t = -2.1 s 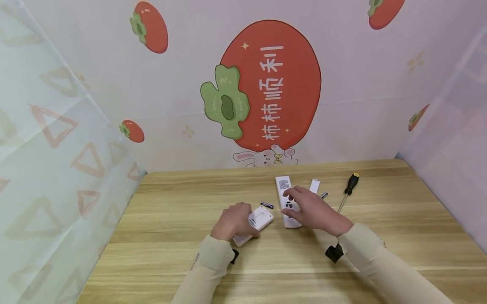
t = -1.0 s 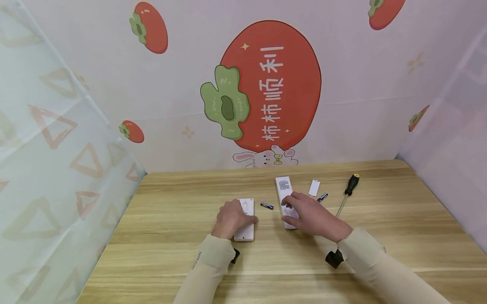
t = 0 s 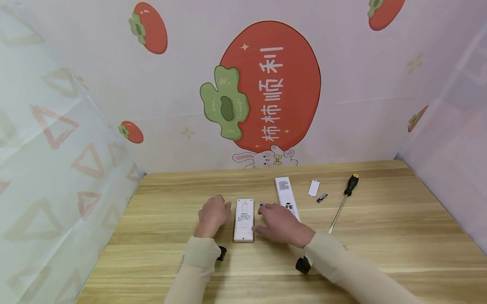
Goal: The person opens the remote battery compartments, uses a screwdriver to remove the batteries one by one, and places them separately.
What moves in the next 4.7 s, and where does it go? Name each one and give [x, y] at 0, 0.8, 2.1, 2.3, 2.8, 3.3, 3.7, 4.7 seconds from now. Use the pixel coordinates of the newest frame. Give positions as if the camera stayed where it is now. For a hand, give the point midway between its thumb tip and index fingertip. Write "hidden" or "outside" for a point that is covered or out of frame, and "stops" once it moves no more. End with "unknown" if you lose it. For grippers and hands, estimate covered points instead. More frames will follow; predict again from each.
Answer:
short white remote control: [244, 220] [242, 219] [255, 223] stops
small white battery cover with yellow sticker: [243, 233] [243, 233] [243, 233] [243, 233] [243, 233] [271, 223] [272, 222] hidden
left hand: [224, 205] [217, 204] [222, 200] [223, 200] [235, 203] [253, 220] [256, 227] [256, 226]
right hand: [253, 223] [239, 229] [255, 227] [257, 226] [265, 217] [273, 216] [266, 217] [262, 220]

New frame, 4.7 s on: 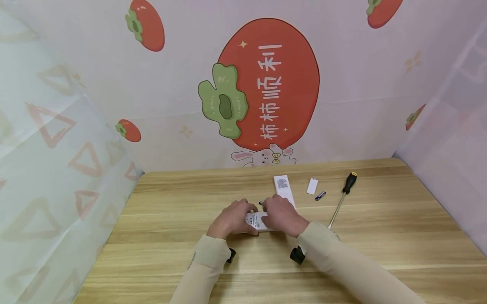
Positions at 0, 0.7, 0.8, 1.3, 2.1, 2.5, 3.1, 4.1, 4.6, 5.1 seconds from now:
small white battery cover with yellow sticker: hidden [268, 213] [269, 212] [282, 209] [302, 204] stops
right hand: [261, 218] [261, 216] [262, 216] [268, 211] [301, 197] [304, 198] [311, 192] [339, 189] [346, 187] [342, 192]

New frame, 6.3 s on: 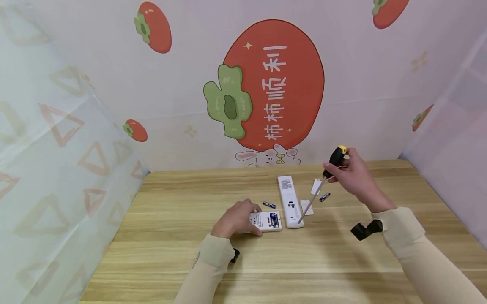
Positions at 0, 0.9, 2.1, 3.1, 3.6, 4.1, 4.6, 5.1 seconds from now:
black and yellow screwdriver: [323, 182] [302, 186] [298, 188] [288, 184] [286, 185] stops
right hand: [328, 159] [307, 169] [298, 170] [280, 161] [278, 160] stops

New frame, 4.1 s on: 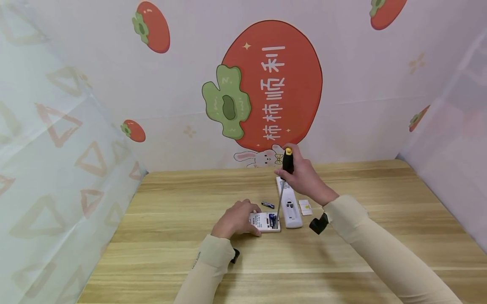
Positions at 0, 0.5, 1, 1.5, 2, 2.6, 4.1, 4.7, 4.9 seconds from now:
black and yellow screwdriver: [283, 184] [281, 184] [281, 184] [283, 183] [279, 184] [273, 184] [275, 192] [277, 199] [277, 202]
right hand: [276, 161] [272, 161] [273, 160] [274, 159] [269, 162] [259, 162] [261, 178] [265, 189] [265, 192]

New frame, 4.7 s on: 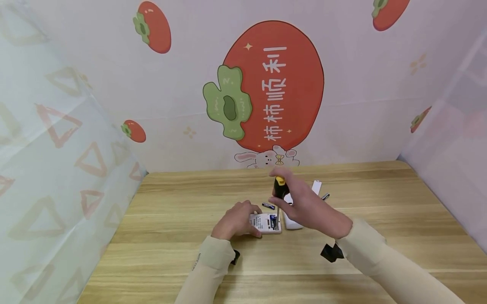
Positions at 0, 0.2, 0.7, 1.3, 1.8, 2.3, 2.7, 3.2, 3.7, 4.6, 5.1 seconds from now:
black and yellow screwdriver: [279, 200] [278, 203] [280, 197] [281, 190] [282, 192] [279, 198] [280, 202] [280, 203] [282, 208] [287, 205] [299, 193]
right hand: [267, 190] [266, 193] [268, 182] [271, 171] [272, 175] [267, 185] [268, 193] [269, 193] [271, 200] [277, 194] [293, 177]

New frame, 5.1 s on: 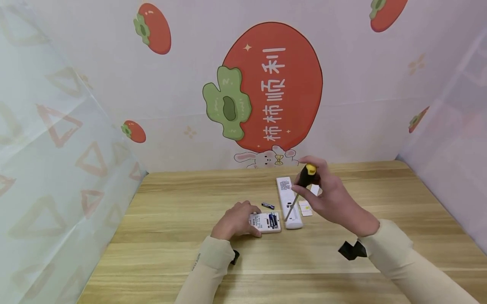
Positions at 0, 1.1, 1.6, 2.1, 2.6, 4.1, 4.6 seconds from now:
short white remote control: [259, 223] [258, 223] [258, 223] [259, 223] [259, 223] [257, 211] [261, 219]
black and yellow screwdriver: [298, 193] [331, 187] [340, 191] stops
dark blue battery: [272, 220] [272, 220] [272, 219] [272, 220] [273, 219] [245, 188] [245, 188]
left hand: [258, 226] [258, 227] [258, 227] [258, 227] [258, 226] [259, 211] [259, 221]
right hand: [292, 177] [325, 162] [335, 163] stops

